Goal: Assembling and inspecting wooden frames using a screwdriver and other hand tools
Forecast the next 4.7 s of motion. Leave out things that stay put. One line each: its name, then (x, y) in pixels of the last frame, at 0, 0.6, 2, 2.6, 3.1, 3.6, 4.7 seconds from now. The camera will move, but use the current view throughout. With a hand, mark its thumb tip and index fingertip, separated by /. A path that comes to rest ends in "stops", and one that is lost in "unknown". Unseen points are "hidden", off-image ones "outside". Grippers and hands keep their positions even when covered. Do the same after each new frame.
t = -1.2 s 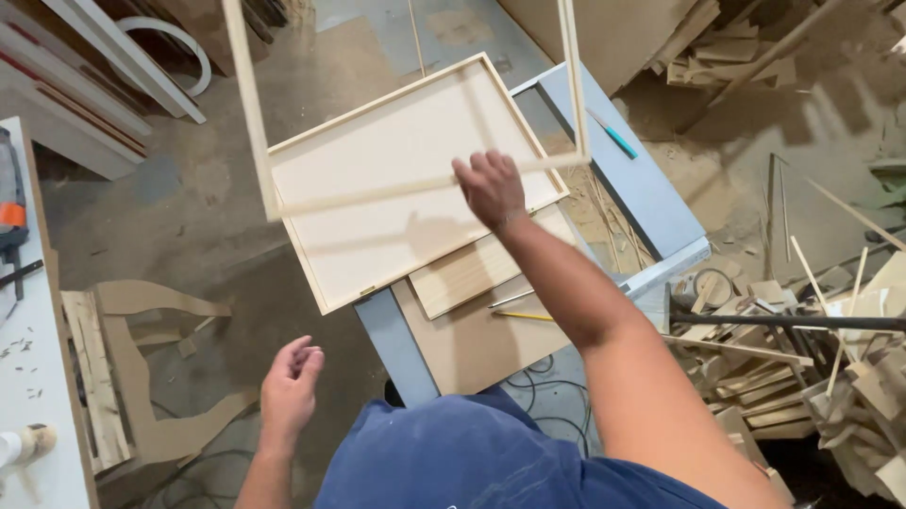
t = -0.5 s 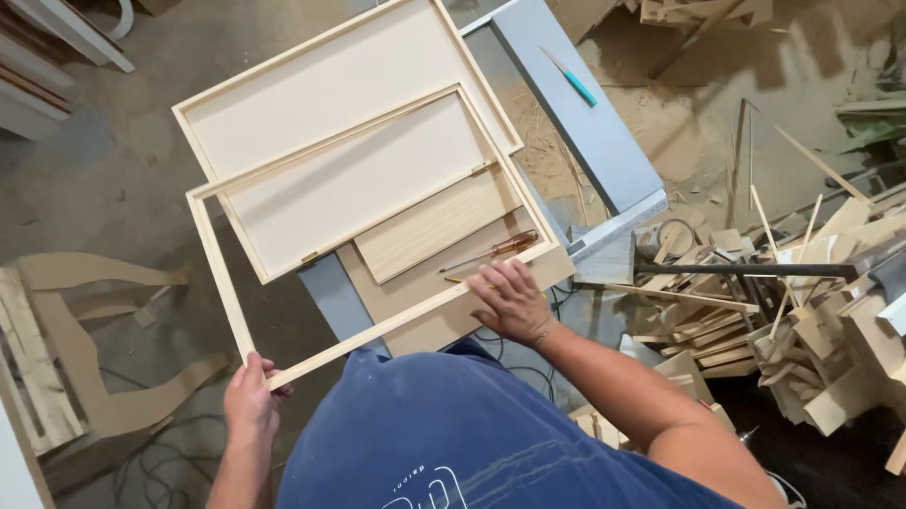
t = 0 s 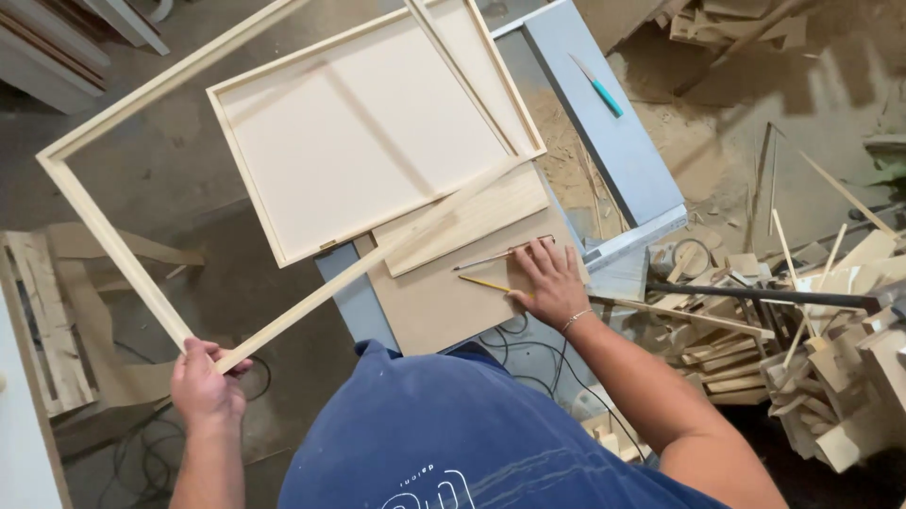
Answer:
open rectangular wooden frame: (290, 163) (222, 233) (283, 254) (329, 281) (400, 294) (439, 323) (459, 309)
orange-brown handled screwdriver: (507, 254) (496, 271) (371, 111) stops
yellow screwdriver: (498, 287) (487, 267) (389, 129) stops
left hand: (188, 340)/(212, 350) (154, 412)/(182, 417) (190, 429)/(209, 437) (223, 435)/(243, 442) (285, 406)/(300, 416) (345, 426)/(359, 436) (356, 426)/(376, 437)
right hand: (511, 295)/(517, 249) (518, 277)/(517, 271) (516, 164)/(519, 163) (525, 169)/(527, 176) (561, 288)/(564, 289) (584, 296)/(598, 287) (531, 151)/(527, 154)

